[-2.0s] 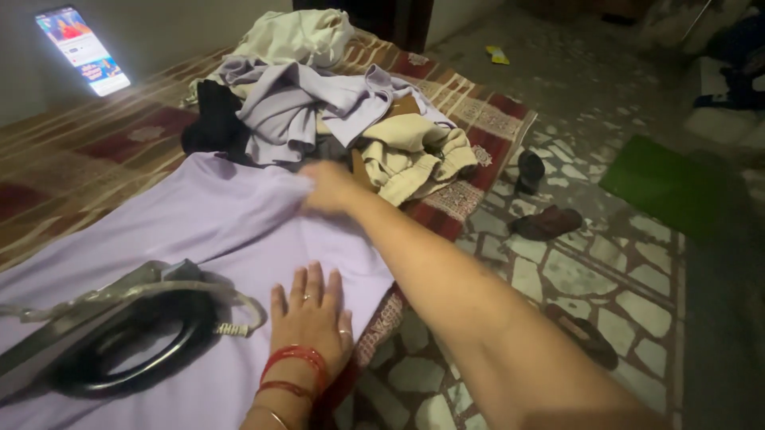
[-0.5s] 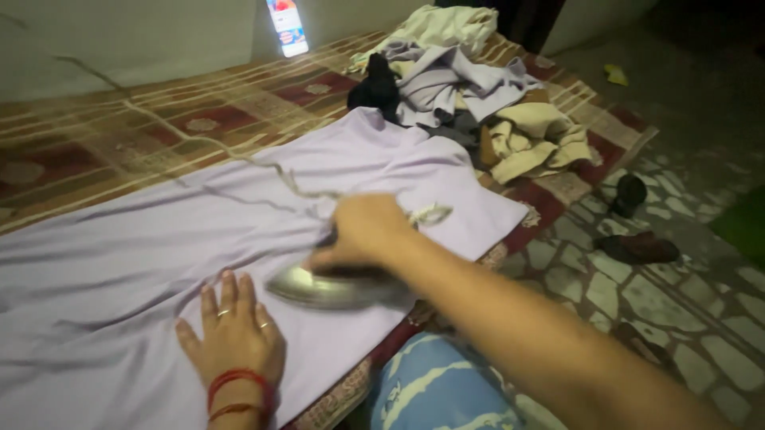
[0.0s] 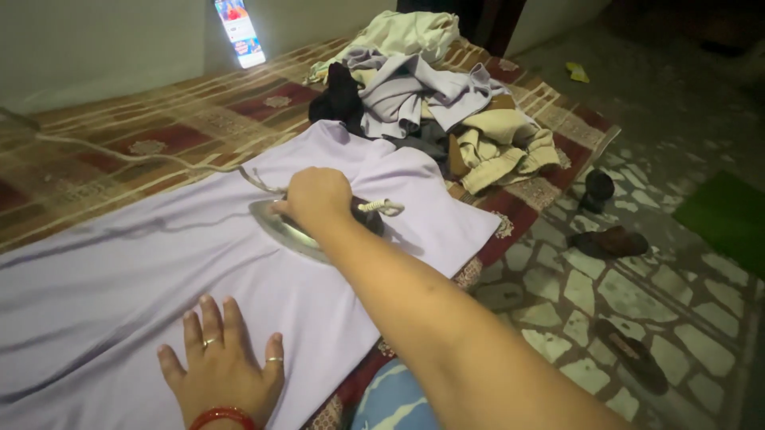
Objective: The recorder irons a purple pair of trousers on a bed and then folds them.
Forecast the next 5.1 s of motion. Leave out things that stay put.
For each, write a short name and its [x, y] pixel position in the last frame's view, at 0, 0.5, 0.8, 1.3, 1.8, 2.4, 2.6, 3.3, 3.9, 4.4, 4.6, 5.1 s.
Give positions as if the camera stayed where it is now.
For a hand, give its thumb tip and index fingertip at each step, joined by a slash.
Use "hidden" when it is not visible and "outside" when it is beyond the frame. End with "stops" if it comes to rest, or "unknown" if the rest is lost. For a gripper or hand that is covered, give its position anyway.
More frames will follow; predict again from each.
black and silver clothes iron: [316, 232] [381, 290] [393, 223] [373, 220] [223, 284] [91, 222] [72, 238] outside outside outside outside outside
left hand: [272, 340]/[222, 300] [286, 327]/[248, 289] [342, 310]/[310, 262] [311, 293]/[258, 253] [104, 385]/[46, 352] [112, 398]/[45, 373] [77, 390]/outside outside outside outside outside outside
right hand: [271, 211]/[306, 199] [361, 304]/[386, 265] [379, 238]/[396, 202] [362, 226]/[376, 195] [219, 312]/[232, 265] [67, 237]/[92, 192] [57, 249]/[86, 203] outside outside outside outside outside

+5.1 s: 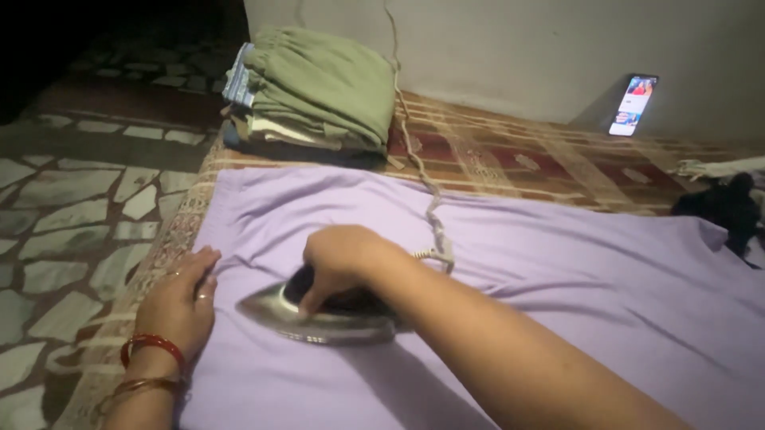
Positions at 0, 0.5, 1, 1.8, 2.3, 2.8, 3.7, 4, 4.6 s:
black and silver clothes iron: [320, 307] [291, 282] [324, 327] [464, 200] [473, 143] [470, 150] stops
light purple trousers: [466, 293] [466, 293] [466, 293] [466, 293] [466, 293] [466, 293] [473, 299] [471, 276] [461, 253]
left hand: [207, 278]/[216, 254] [177, 283]/[191, 258] [198, 276]/[194, 260] [403, 268]/[395, 233] [401, 270]/[400, 232] [363, 272]/[372, 252] [257, 369]/[252, 314] [229, 268]/[220, 243] [293, 195]/[252, 174]
right hand: [306, 319]/[325, 279] [259, 283]/[293, 252] [301, 334]/[330, 297] [453, 201]/[473, 170] [454, 165]/[462, 156] [362, 221]/[367, 209] [303, 330]/[303, 323] [345, 289]/[350, 248] [355, 201]/[371, 185]

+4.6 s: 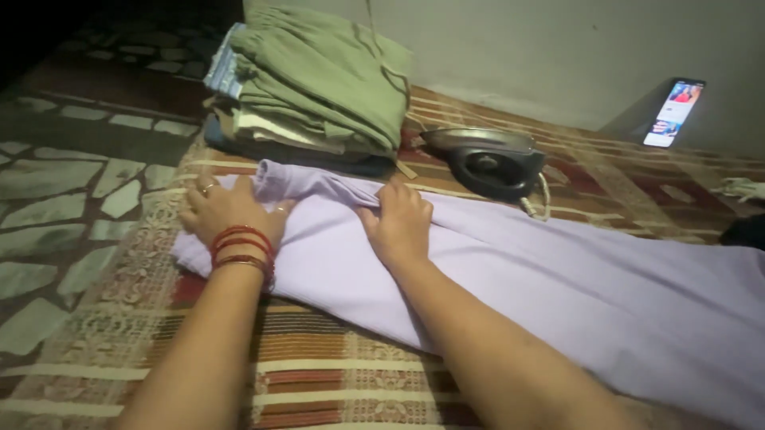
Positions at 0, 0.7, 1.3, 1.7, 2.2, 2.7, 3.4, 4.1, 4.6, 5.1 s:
light purple trousers: [472, 269] [462, 261] [432, 328] [409, 308] [419, 321] [445, 324] [486, 311] [464, 291] [473, 285] [496, 316]
left hand: [290, 205]/[245, 180] [277, 186]/[215, 167] [160, 286]/[99, 255] [274, 272]/[271, 271] [425, 303]/[413, 260] [475, 305]/[488, 290] [591, 263]/[589, 255] [741, 392]/[721, 371] [742, 400]/[747, 398] outside
right hand: [360, 213]/[379, 196] [355, 180]/[370, 166] [316, 305]/[321, 286] [301, 264]/[310, 241] [471, 287]/[484, 280] [548, 299]/[553, 274] outside [745, 352]/[750, 357] outside outside

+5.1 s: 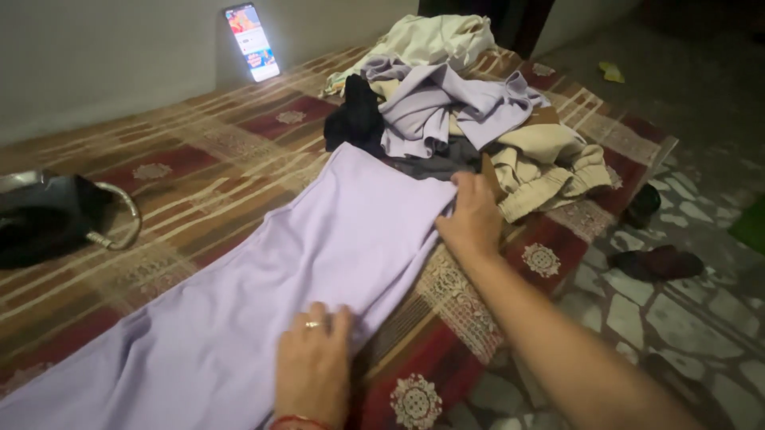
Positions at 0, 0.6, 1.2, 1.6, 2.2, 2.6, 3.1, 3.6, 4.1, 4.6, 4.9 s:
black and silver clothes iron: [42, 219] [42, 219] [42, 219] [42, 219] [42, 219] [42, 219] [42, 219] [42, 219] [12, 206] outside outside
light purple trousers: [239, 317] [219, 309] [254, 317] [261, 324] [266, 303] [192, 381] [192, 381] [192, 381] [192, 381] [192, 381] [133, 407]
left hand: [337, 340]/[342, 307] [311, 361]/[320, 320] [231, 298]/[224, 276] [222, 282]/[206, 254] [353, 280]/[328, 233] [326, 268]/[318, 235] [121, 420]/[108, 357] outside outside outside outside
right hand: [440, 213]/[454, 183] [445, 217]/[431, 205] [335, 219]/[309, 200] [338, 184]/[324, 167] [375, 167]/[377, 159] [312, 241]/[307, 206] [248, 332]/[239, 279] outside [0, 261]/outside outside outside

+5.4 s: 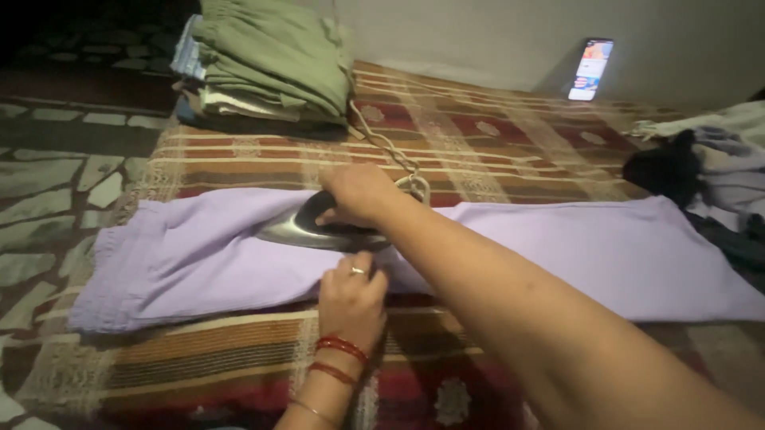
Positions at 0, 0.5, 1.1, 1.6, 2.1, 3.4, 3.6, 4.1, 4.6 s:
black and silver clothes iron: [327, 225] [332, 232] [337, 259] [313, 257] [276, 260] [339, 278] [354, 264] [360, 214] [443, 288]
light purple trousers: [394, 257] [391, 270] [381, 274] [389, 278] [369, 280] [394, 267] stops
left hand: [379, 287]/[380, 279] [381, 293]/[369, 282] [374, 371]/[388, 339] [187, 302]/[119, 308] [89, 299]/[82, 262] [216, 237]/[210, 208] [269, 227]/[263, 200] [304, 243]/[282, 209] [329, 246]/[311, 219]
right hand: [319, 224]/[331, 190] [321, 234]/[336, 201] [337, 274]/[350, 237] [303, 270]/[327, 231] [251, 273]/[275, 233] [323, 285]/[353, 251] [339, 262]/[370, 235] [347, 209]/[360, 177] [444, 292]/[467, 262]

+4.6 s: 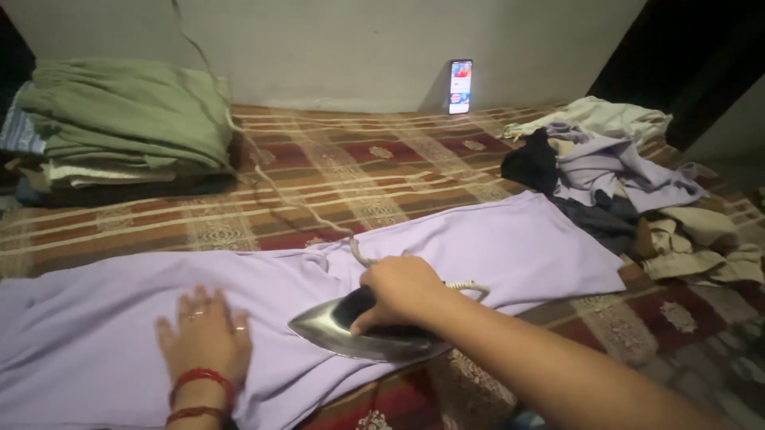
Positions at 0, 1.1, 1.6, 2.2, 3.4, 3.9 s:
black and silver clothes iron: [368, 325] [428, 318] [359, 236] [332, 199] stops
light purple trousers: [311, 311] [311, 311] [311, 311] [311, 311] [446, 282] [484, 278]
left hand: [233, 313]/[207, 287] [285, 306]/[272, 279] [284, 298]/[268, 272] [373, 309]/[358, 281] [550, 311]/[556, 300] [590, 294]/[583, 293]
right hand: [358, 337]/[378, 300] [431, 323]/[439, 290] [341, 237]/[349, 209] [477, 248]/[482, 233] [623, 288]/[615, 264] [651, 267]/[646, 268]

